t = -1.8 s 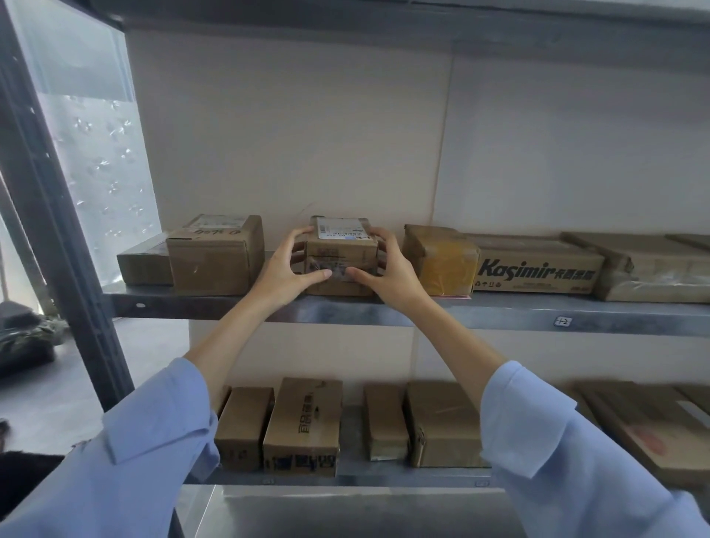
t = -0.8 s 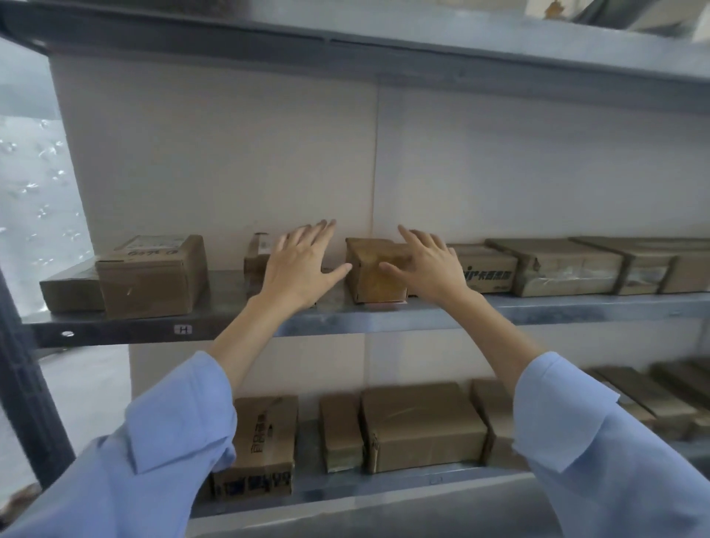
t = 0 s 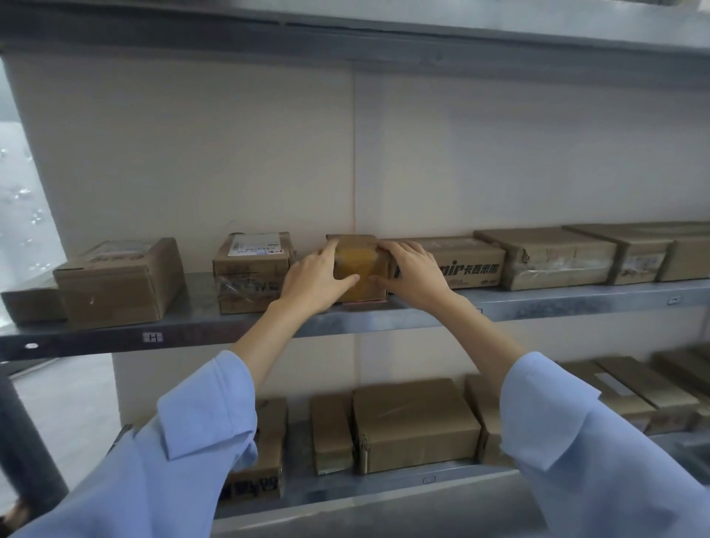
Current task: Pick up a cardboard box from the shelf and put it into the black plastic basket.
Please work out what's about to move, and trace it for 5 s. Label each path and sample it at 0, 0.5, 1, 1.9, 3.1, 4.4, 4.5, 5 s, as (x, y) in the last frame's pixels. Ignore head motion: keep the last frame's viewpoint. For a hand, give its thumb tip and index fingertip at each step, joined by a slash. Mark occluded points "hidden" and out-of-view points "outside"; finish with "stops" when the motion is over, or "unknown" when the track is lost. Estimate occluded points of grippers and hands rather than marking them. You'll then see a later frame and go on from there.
small yellow-taped box with pink note: (359, 267) (358, 256) (365, 237) (364, 245) (386, 246) outside outside hidden
left hand: (359, 271)/(337, 234) (355, 268)/(336, 237) (364, 262)/(327, 220) (361, 270)/(335, 234) (355, 251)/(345, 216) outside outside unknown
right hand: (370, 274)/(380, 240) (370, 263)/(381, 238) (376, 275)/(406, 217) (368, 274)/(396, 238) (399, 278)/(420, 239) outside outside unknown

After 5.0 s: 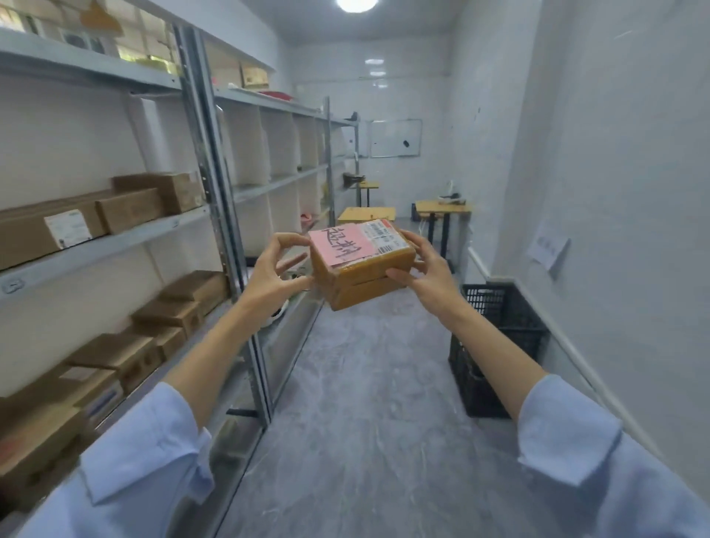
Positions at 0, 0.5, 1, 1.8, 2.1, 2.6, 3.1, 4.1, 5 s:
small yellow-taped box with pink note: (361, 263) (465, 242) (488, 212) (516, 220) (506, 243) (493, 308) (481, 341) (478, 331) (494, 260)
left hand: (324, 278)/(309, 245) (440, 270)/(441, 235) (482, 235)/(475, 211) (514, 238)/(503, 226) (506, 255)/(496, 246) (481, 283)/(475, 276) (473, 299)/(467, 292) (472, 294)/(465, 289) (427, 219)/(414, 210)
right hand: (385, 270)/(399, 231) (470, 266)/(482, 231) (500, 229)/(514, 214) (510, 239)/(516, 225) (503, 255)/(511, 243) (496, 304)/(501, 294) (485, 332)/(488, 324) (481, 321)/(484, 317) (435, 222)/(431, 215)

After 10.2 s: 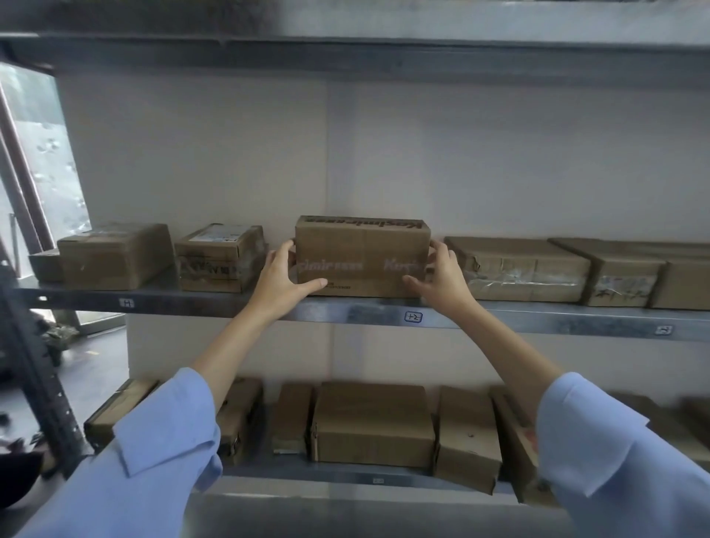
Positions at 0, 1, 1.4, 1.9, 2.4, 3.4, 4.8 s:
flat Kasimir cardboard box: (362, 256) (356, 255) (354, 259) (348, 269) (345, 267) (327, 267) (327, 267)
brown cardboard box with blue note and red print: (519, 270) (519, 270) (519, 270) (519, 270) (519, 270) (519, 270) (484, 270)
left hand: (326, 280)/(300, 241) (319, 282)/(295, 243) (318, 282)/(295, 242) (309, 281)/(295, 249) (304, 280)/(291, 251) (442, 261)/(424, 222) (471, 277)/(451, 250)
right hand: (403, 277)/(426, 242) (390, 279)/(419, 239) (394, 270)/(421, 237) (394, 279)/(405, 255) (388, 280)/(399, 253) (518, 261)/(535, 231) (539, 269)/(545, 250)

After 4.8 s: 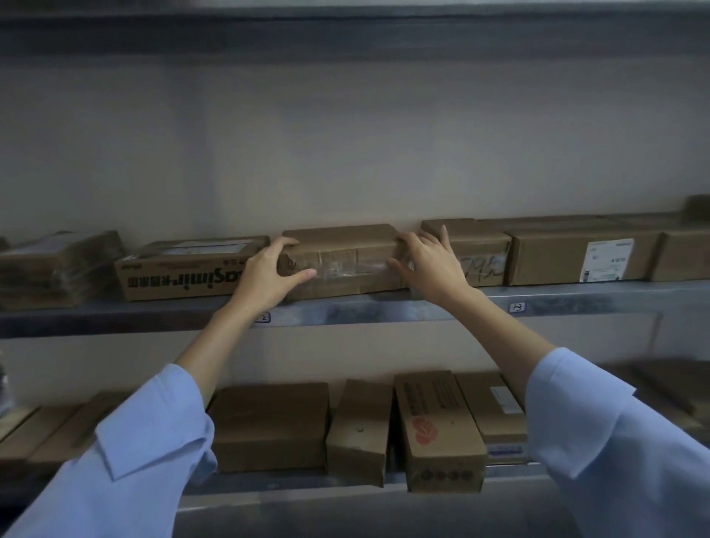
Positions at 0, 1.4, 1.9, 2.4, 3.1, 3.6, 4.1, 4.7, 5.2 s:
brown cardboard box with blue note and red print: (343, 261) (341, 228) (336, 236) (333, 228) (340, 242) (351, 267) (377, 274) (524, 309) outside
left hand: (314, 270)/(299, 243) (302, 251)/(269, 234) (303, 256)/(277, 227) (302, 271)/(261, 220) (287, 268)/(276, 231) (291, 312)/(284, 216) (315, 330)/(320, 257) (455, 372)/(451, 284) outside
right hand: (389, 256)/(401, 235) (388, 256)/(423, 231) (378, 263)/(418, 219) (369, 274)/(419, 212) (380, 283)/(420, 215) (409, 311)/(447, 229) (456, 299)/(490, 222) (644, 310)/(699, 284) outside

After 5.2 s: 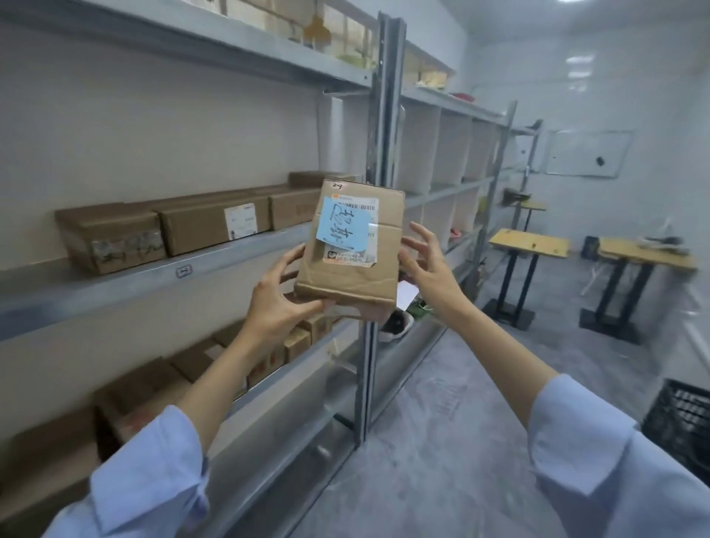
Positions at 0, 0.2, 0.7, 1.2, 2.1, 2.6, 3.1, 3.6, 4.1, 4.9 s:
brown cardboard box with blue note and red print: (353, 249) (430, 244) (603, 255) outside outside outside outside outside outside outside
left hand: (335, 302)/(309, 243) (421, 294)/(393, 239) (577, 305)/(559, 257) (672, 308)/(662, 269) outside outside outside outside (705, 400)/(702, 387) (702, 399)/(700, 388)
right hand: (400, 250)/(406, 228) (469, 253)/(472, 237) (617, 297)/(639, 257) outside outside outside outside outside outside outside

